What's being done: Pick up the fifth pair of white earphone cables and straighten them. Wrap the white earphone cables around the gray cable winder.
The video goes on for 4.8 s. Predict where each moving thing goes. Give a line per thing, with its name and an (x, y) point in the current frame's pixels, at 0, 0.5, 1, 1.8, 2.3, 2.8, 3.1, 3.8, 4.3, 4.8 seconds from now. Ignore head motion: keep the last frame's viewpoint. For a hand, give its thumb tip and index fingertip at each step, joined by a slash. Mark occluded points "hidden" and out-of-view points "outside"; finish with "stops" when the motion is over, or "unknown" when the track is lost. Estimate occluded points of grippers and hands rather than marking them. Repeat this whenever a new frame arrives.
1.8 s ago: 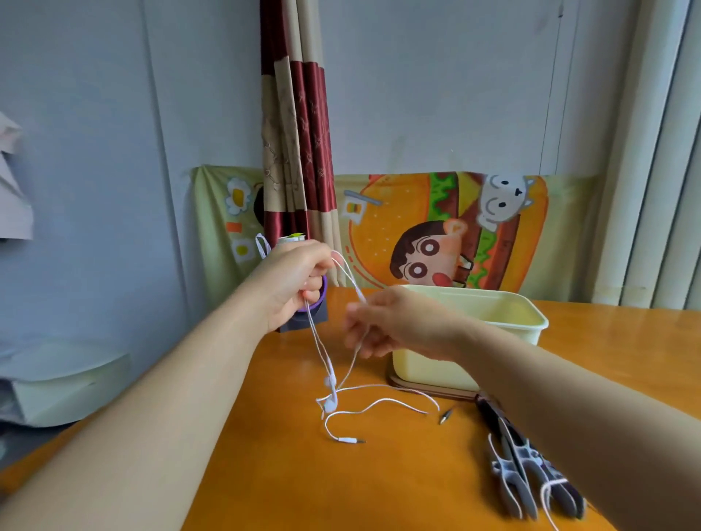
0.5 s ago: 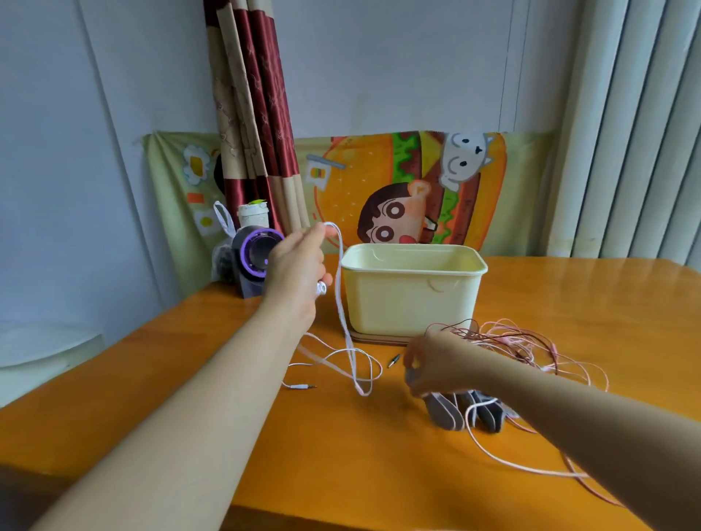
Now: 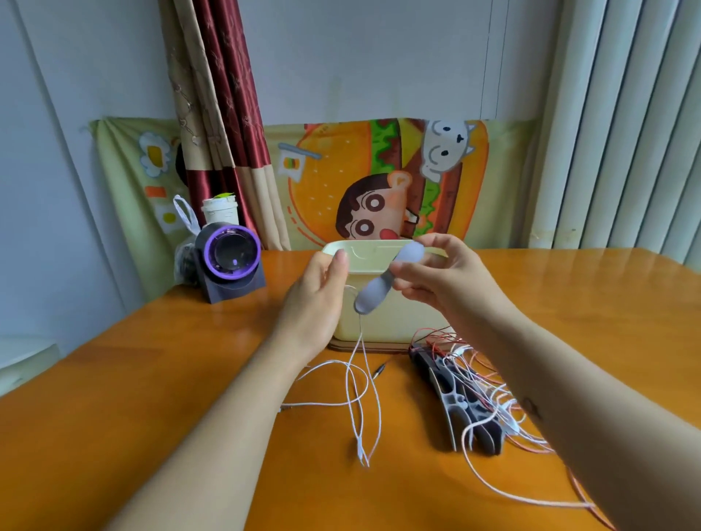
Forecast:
white wired earphones: (357, 372) (351, 362) (297, 356) (380, 321) (380, 338) (364, 340) (364, 341) (325, 292) (327, 293) (320, 287)
gray cable winder: (389, 278) (356, 264) (300, 245) (326, 265) (346, 297) (353, 294) (355, 299) (320, 271) (319, 260) (313, 262)
left hand: (346, 249)/(350, 269) (357, 268)/(373, 271) (293, 247)/(293, 281) (321, 276)/(336, 281) (335, 305)/(362, 302) (364, 316)/(376, 305) (372, 322)/(382, 312) (320, 281)/(327, 276) (326, 275)/(333, 260) (315, 273)/(326, 267)
right hand: (390, 264)/(409, 240) (399, 241)/(405, 254) (301, 300)/(308, 277) (352, 277)/(356, 297) (349, 279)/(355, 291) (345, 274)/(344, 283) (339, 274)/(340, 282) (332, 286)/(338, 304) (328, 290)/(329, 296) (319, 298)/(332, 285)

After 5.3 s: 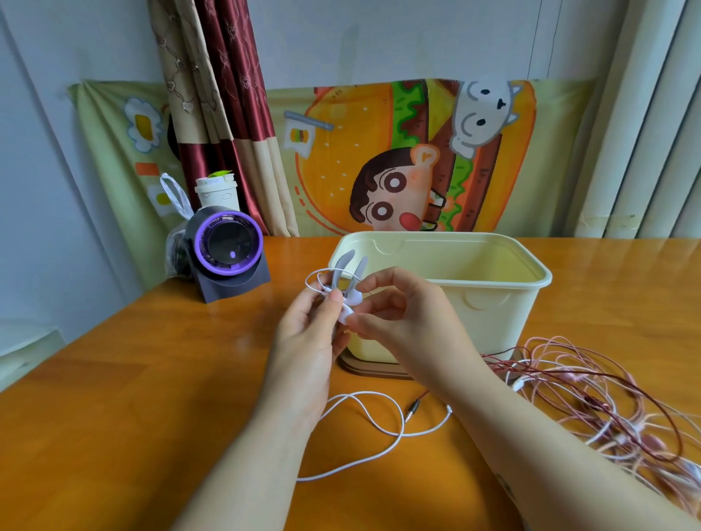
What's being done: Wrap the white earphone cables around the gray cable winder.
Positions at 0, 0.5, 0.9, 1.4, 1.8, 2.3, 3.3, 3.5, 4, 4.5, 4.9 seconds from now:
white wired earphones: (348, 304) (383, 356) (385, 359) (387, 399) (373, 375) (397, 387) (402, 374) (429, 402) (383, 348) (345, 323) (334, 309)
gray cable winder: (341, 292) (389, 336) (385, 358) (389, 380) (371, 355) (401, 363) (406, 350) (433, 375) (383, 326) (346, 305) (331, 289)
left hand: (336, 287)/(352, 277) (395, 343)/(404, 319) (389, 368)/(393, 347) (400, 385)/(380, 362) (383, 359)/(360, 342) (403, 379)/(385, 333) (412, 362)/(422, 327) (439, 386)/(452, 342) (392, 341)/(399, 303) (355, 302)/(351, 293) (329, 285)/(333, 279)
right hand: (343, 318)/(354, 296) (367, 362)/(354, 264) (358, 392)/(333, 303) (407, 341)/(380, 334) (390, 317)/(385, 326) (384, 311)/(377, 331) (365, 296)/(365, 312) (358, 289)/(381, 311) (367, 309)/(361, 332) (356, 315)/(371, 358) (352, 285)/(352, 266)

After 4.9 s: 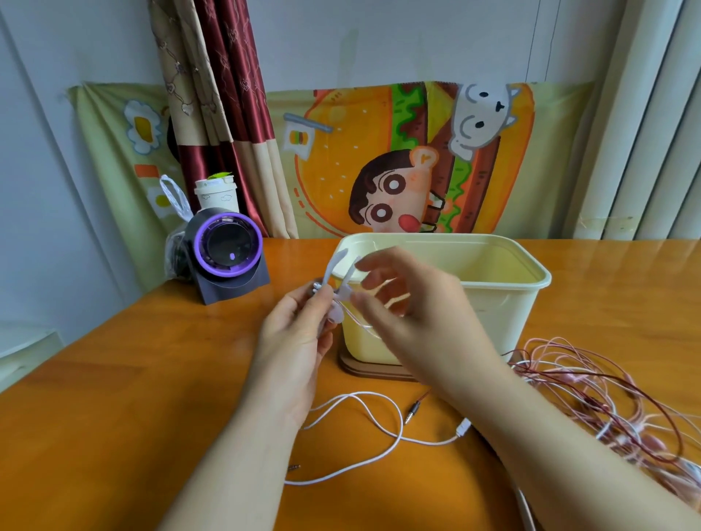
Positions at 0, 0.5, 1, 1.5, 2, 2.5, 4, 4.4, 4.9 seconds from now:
white wired earphones: (334, 310) (345, 299) (347, 300) (352, 304) (361, 297) (359, 296) (404, 335) (377, 290) (340, 289)
gray cable winder: (331, 290) (337, 290) (340, 294) (342, 298) (346, 297) (345, 294) (392, 321) (361, 286) (330, 295)
left hand: (328, 286)/(333, 280) (329, 286)/(346, 287) (328, 288)/(348, 283) (333, 292)/(346, 291) (345, 296)/(363, 285) (332, 291)/(350, 280) (392, 328)/(393, 301) (359, 284)/(369, 270) (313, 281)/(328, 278)
right hand: (352, 286)/(352, 268) (332, 310)/(346, 284) (343, 311)/(340, 291) (347, 309)/(343, 300) (359, 294)/(372, 273) (367, 310)/(388, 347) (405, 273)/(401, 272) (362, 296)/(363, 308) (353, 333)/(364, 358)

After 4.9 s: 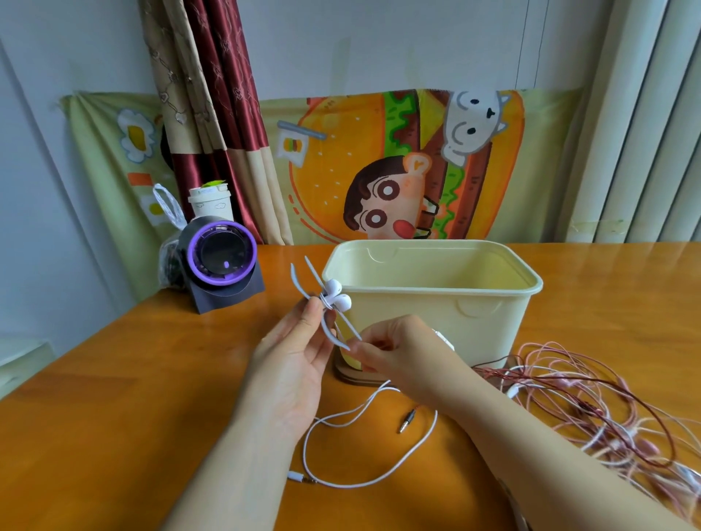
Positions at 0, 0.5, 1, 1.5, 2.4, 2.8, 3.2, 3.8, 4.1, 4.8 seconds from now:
white wired earphones: (334, 298) (330, 299) (378, 333) (404, 360) (327, 296) (405, 360) (441, 378) (344, 304) (403, 345) (311, 267)
gray cable winder: (324, 303) (320, 304) (364, 322) (387, 344) (318, 300) (389, 349) (427, 371) (333, 301) (387, 332) (309, 276)
left hand: (307, 289)/(322, 286) (318, 301)/(323, 287) (372, 331)/(370, 310) (386, 363)/(395, 330) (315, 304)/(316, 286) (400, 358)/(397, 328) (423, 394)/(436, 356) (334, 308)/(334, 288) (395, 340)/(394, 315) (310, 281)/(327, 265)
right hand: (348, 342)/(358, 367) (342, 348)/(354, 370) (373, 309)/(375, 308) (422, 281)/(402, 292) (343, 329)/(347, 345) (391, 308)/(394, 303) (442, 315)/(446, 315) (349, 340)/(354, 359) (378, 300)/(383, 300) (360, 294)/(363, 332)

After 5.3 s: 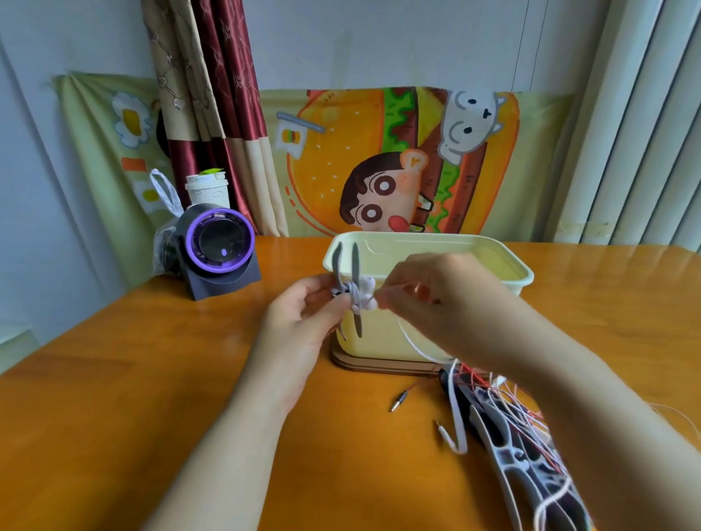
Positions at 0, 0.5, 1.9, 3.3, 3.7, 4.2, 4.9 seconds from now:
white wired earphones: (361, 293) (399, 309) (377, 313) (372, 301) (396, 351) (390, 315) (296, 277)
gray cable winder: (348, 291) (390, 303) (364, 310) (360, 299) (386, 339) (383, 313) (291, 283)
left hand: (353, 298)/(350, 274) (389, 316)/(403, 288) (372, 311)/(363, 297) (376, 301)/(359, 287) (387, 348)/(391, 321) (383, 331)/(397, 294) (290, 284)/(290, 270)
right hand: (373, 285)/(378, 303) (386, 273)/(399, 303) (385, 280)/(376, 288) (376, 295)/(370, 304) (398, 306)/(409, 298) (372, 294)/(378, 320) (373, 337)/(365, 344)

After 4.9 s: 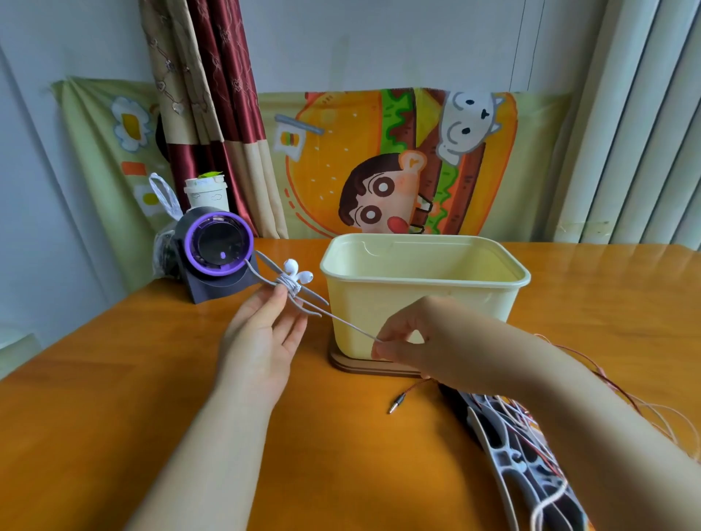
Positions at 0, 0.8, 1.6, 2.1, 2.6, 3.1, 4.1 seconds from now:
white wired earphones: (292, 280) (402, 326) (372, 322) (365, 358) (351, 298) (325, 283) (385, 332)
gray cable winder: (288, 286) (393, 321) (362, 316) (359, 349) (346, 294) (321, 289) (375, 327)
left hand: (287, 286)/(288, 273) (392, 338)/(395, 299) (368, 318)/(361, 297) (360, 350)/(370, 326) (342, 312)/(356, 279) (315, 292)/(322, 281) (372, 338)/(374, 317)
right hand: (370, 340)/(362, 347) (386, 290)/(388, 317) (388, 313)/(372, 310) (376, 322)/(383, 300) (362, 292)/(371, 337) (353, 342)/(363, 357) (395, 276)/(394, 292)

